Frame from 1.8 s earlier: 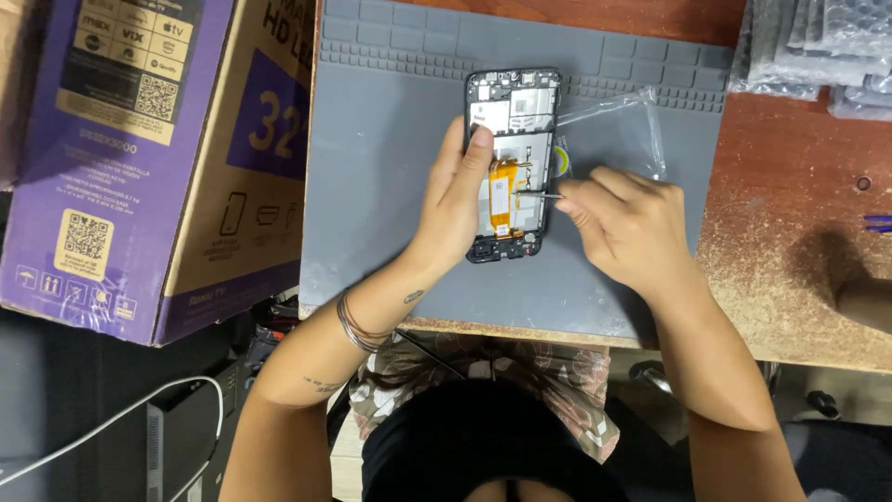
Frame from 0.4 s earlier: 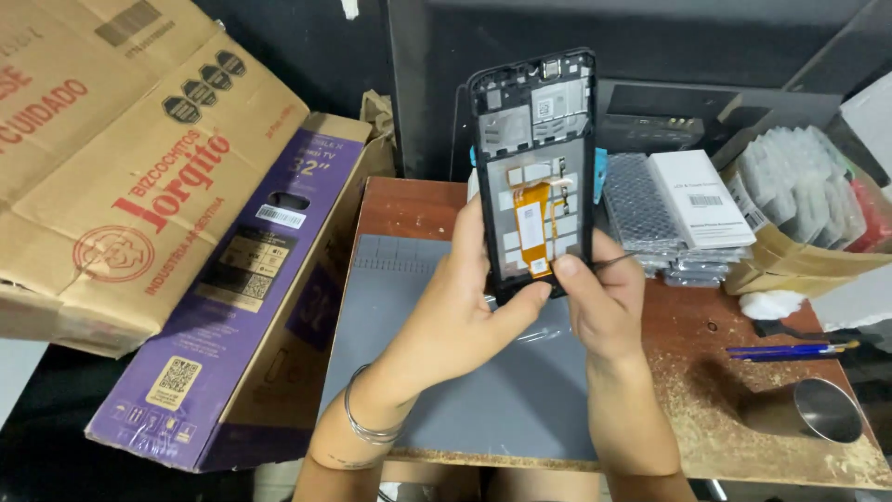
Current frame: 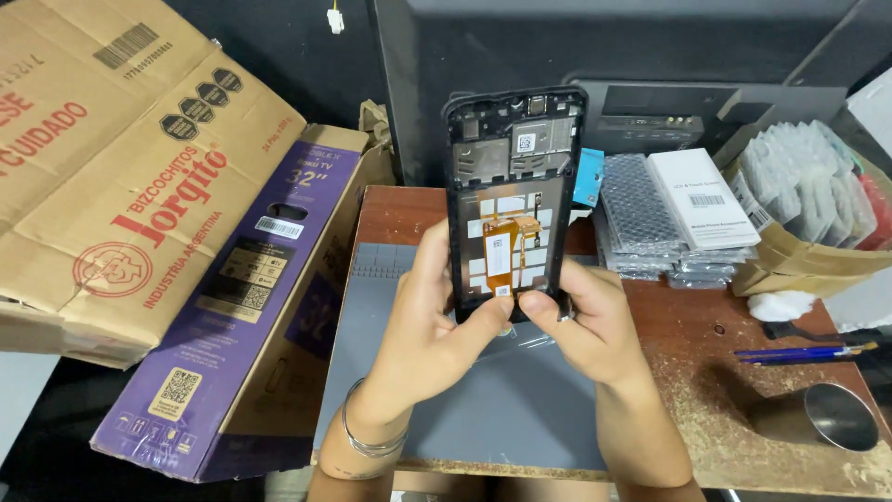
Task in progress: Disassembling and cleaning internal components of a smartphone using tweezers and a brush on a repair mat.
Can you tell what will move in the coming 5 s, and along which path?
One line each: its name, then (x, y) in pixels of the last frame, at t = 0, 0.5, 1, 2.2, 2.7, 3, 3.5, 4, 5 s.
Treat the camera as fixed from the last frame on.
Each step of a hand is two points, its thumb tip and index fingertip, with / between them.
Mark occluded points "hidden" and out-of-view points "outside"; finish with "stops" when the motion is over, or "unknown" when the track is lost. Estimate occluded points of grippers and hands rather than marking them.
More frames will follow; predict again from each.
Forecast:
opened black smartphone frame: (511, 206) (478, 202) (468, 203) (502, 221) (502, 223) (505, 226) (478, 223) (475, 267) (472, 270)
metal tweezers: (569, 310) (699, 301) (689, 334) (681, 372) (676, 384) (683, 397) (641, 353) (581, 342) (587, 332)
left hand: (508, 298)/(485, 218) (483, 288)/(462, 212) (478, 286)/(452, 204) (501, 315)/(478, 209) (497, 316)/(483, 215) (499, 317)/(483, 214) (479, 297)/(459, 206) (480, 309)/(462, 262) (485, 324)/(462, 272)
right hand: (528, 297)/(520, 285) (658, 283)/(614, 279) (731, 351)/(659, 326) (662, 386)/(653, 369) (682, 433)/(645, 382) (681, 441)/(643, 392) (608, 367)/(577, 339) (549, 338)/(549, 332) (556, 331)/(558, 319)

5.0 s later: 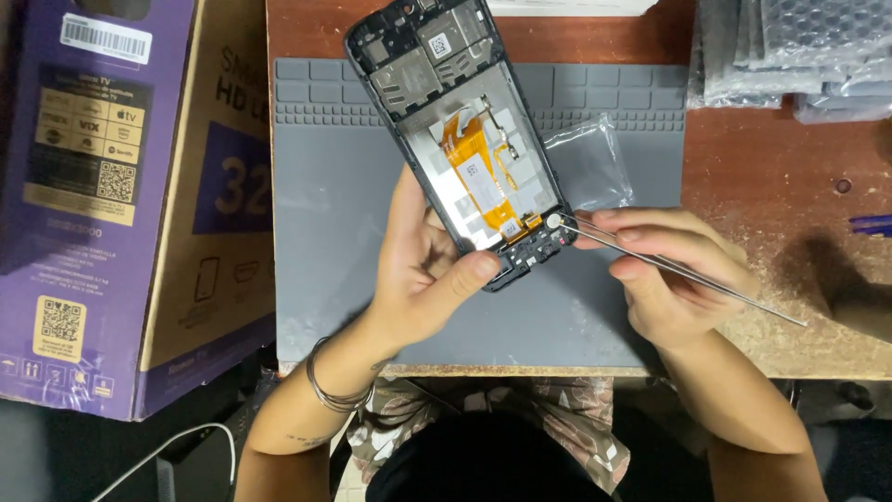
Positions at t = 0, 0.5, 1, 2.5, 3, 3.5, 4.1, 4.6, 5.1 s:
metal tweezers: (680, 271) (668, 274) (662, 284) (662, 297) (650, 294) (671, 286) (644, 303) (628, 303) (591, 291)
left hand: (489, 261)/(445, 142) (482, 256)/(433, 136) (482, 261)/(433, 138) (486, 265)/(437, 146) (487, 264)/(434, 144) (486, 261)/(430, 147) (477, 251)/(427, 136) (489, 255)/(416, 140) (504, 253)/(430, 149)
right hand: (618, 264)/(623, 235) (612, 279)/(605, 247) (611, 281)/(605, 255) (613, 281)/(611, 267) (593, 289)/(597, 258) (602, 268)/(606, 255) (593, 288)/(595, 265) (602, 297)/(594, 239) (566, 262)/(566, 246)

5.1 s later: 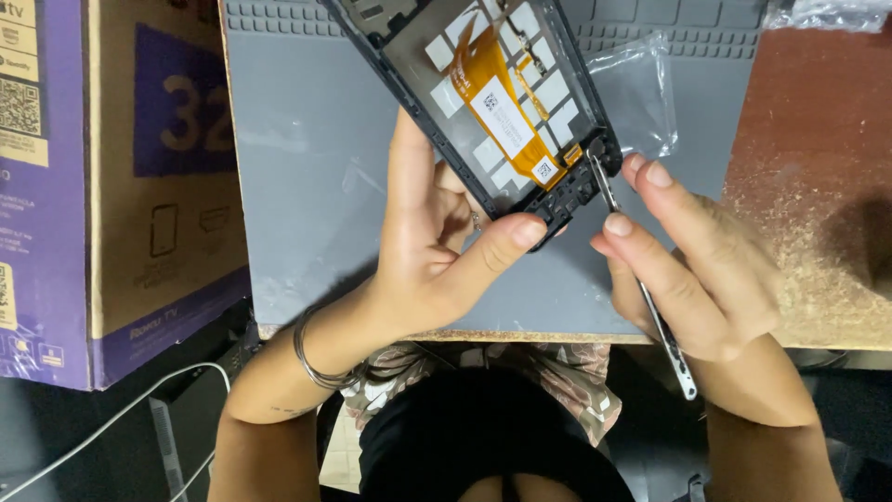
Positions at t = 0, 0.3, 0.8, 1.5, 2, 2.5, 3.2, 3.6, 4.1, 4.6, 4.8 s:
opened black smartphone frame: (481, 67) (474, 74) (490, 76) (488, 84) (467, 82) (458, 80) (467, 77) (481, 66) (523, 91) (503, 126) (512, 128)
metal tweezers: (641, 279) (640, 275) (692, 266) (681, 320) (695, 315) (703, 304) (697, 302) (695, 299) (656, 249) (662, 267) (660, 271)
left hand: (533, 226)/(439, 77) (524, 213)/(453, 84) (511, 208)/(440, 69) (499, 226)/(437, 80) (499, 245)/(442, 122) (501, 255)/(461, 171) (491, 258)/(458, 148) (460, 195)/(436, 65) (508, 224)/(501, 117) (489, 186)/(512, 71) (490, 167)/(520, 77)
right hand: (610, 238)/(615, 219) (615, 231)/(618, 220) (644, 235)/(666, 209) (628, 300)/(657, 284) (645, 296)/(661, 275) (652, 278)/(664, 261) (650, 269)/(662, 256) (642, 275)/(669, 255) (605, 238)/(628, 231) (631, 249)/(632, 230) (611, 245)/(627, 234)

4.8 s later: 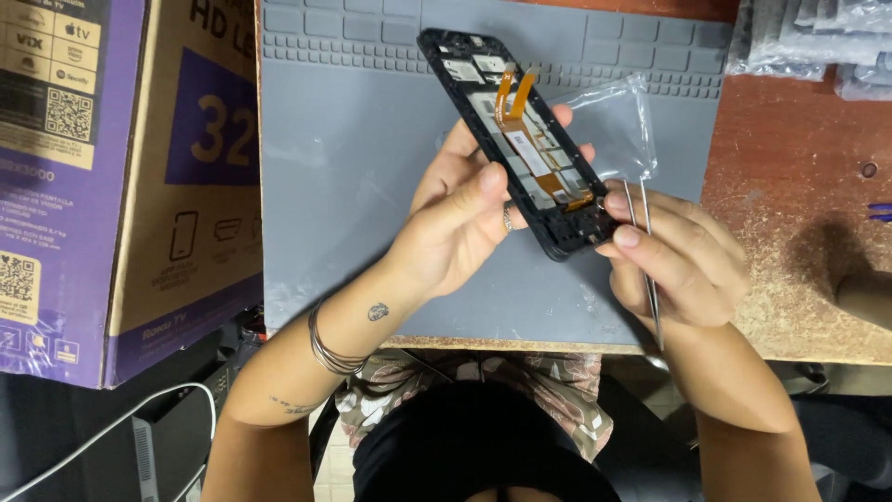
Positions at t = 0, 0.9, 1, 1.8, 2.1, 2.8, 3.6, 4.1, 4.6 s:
opened black smartphone frame: (520, 142) (538, 150) (540, 154) (537, 153) (533, 149) (531, 151) (509, 141) (472, 139) (489, 136)
metal tweezers: (647, 265) (680, 324) (686, 315) (691, 310) (728, 304) (734, 222) (724, 197) (721, 202) (734, 234)
left hand: (502, 172)/(525, 101) (516, 176)/(544, 119) (520, 179)/(547, 120) (519, 173)/(541, 118) (511, 171)/(536, 113) (519, 181)/(533, 111) (521, 202)/(501, 99) (499, 225)/(478, 126) (501, 201)/(478, 102)
right hand: (604, 243)/(618, 233) (606, 279)/(618, 284) (613, 276)/(640, 291) (606, 278)/(636, 295) (644, 313)/(666, 273) (676, 240)/(680, 222) (657, 225)/(669, 208) (659, 221)/(672, 204) (705, 257)/(706, 223)

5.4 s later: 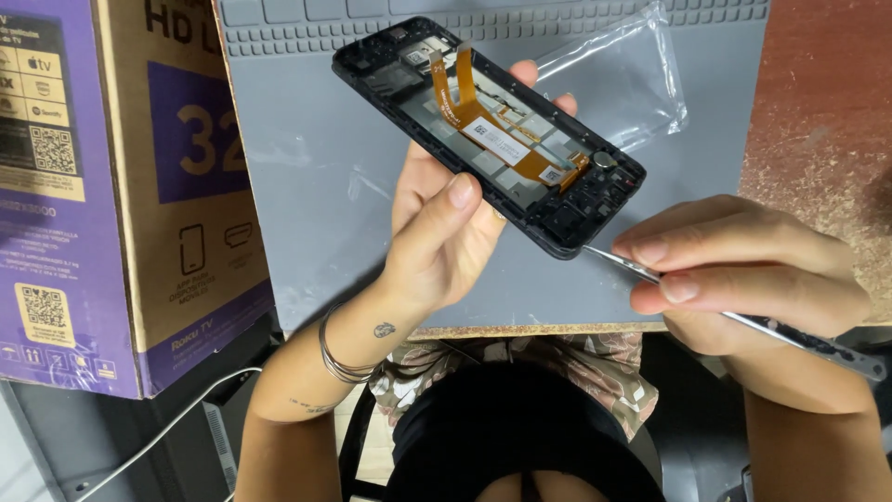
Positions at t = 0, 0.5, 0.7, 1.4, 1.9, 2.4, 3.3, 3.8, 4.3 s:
opened black smartphone frame: (491, 135) (507, 146) (507, 145) (515, 148) (516, 150) (519, 150) (524, 154) (530, 159) (533, 162)
metal tweezers: (728, 312) (760, 294) (750, 322) (745, 335) (752, 323) (741, 330) (743, 331) (740, 333) (746, 328)
left hand: (476, 182)/(472, 80) (499, 196)/(493, 84) (494, 194)/(499, 87) (489, 190)/(512, 92) (492, 192)/(511, 93) (491, 190)/(514, 91) (495, 194)/(519, 98) (499, 195)/(530, 108) (499, 196)/(543, 111)
right hand: (633, 289)/(663, 287) (683, 278)/(721, 287) (654, 307)/(699, 302) (639, 315)/(673, 307) (669, 292)/(688, 297) (644, 316)/(677, 311) (646, 316)/(686, 311) (648, 319)/(681, 319) (653, 293)/(670, 281)

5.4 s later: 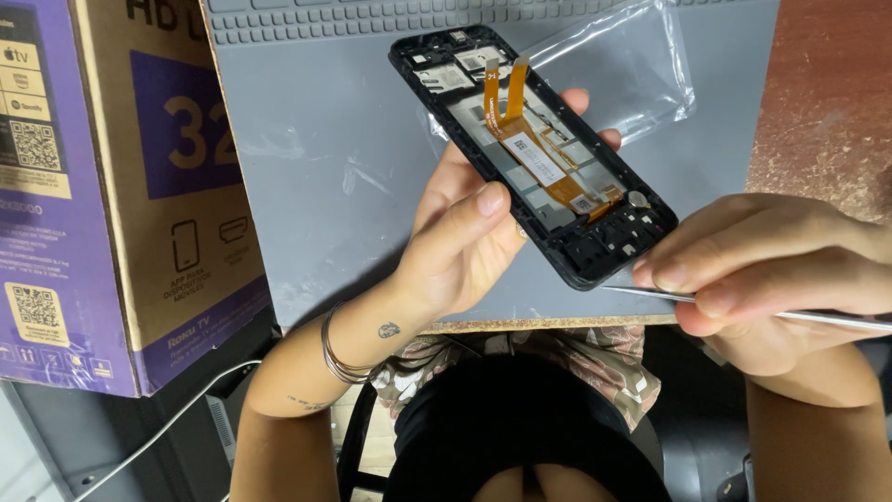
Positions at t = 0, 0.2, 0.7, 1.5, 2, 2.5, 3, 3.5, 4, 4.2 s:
opened black smartphone frame: (532, 152) (532, 153) (484, 130) (394, 139) (403, 145) (406, 131) (406, 127) (411, 119) (402, 139) (402, 137)
metal tweezers: (760, 310) (774, 311) (801, 321) (607, 318) (583, 318) (574, 308) (578, 302) (570, 305) (565, 301) (564, 300)
left hand: (506, 192)/(539, 97) (501, 187)/(537, 104) (447, 155)/(485, 85) (388, 203)/(374, 51) (410, 235)/(377, 24) (403, 222)/(386, 35) (414, 217)/(380, 35) (398, 218)/(399, 32) (404, 231)/(379, 43) (405, 230)/(383, 39)
right hand: (681, 318)/(705, 308) (746, 340)/(726, 306) (792, 318)/(751, 245) (616, 355)/(605, 334) (556, 303)/(571, 292) (552, 298)/(562, 277) (564, 283)/(567, 271) (549, 297)/(559, 270) (552, 293)/(557, 278) (551, 293)/(554, 276)

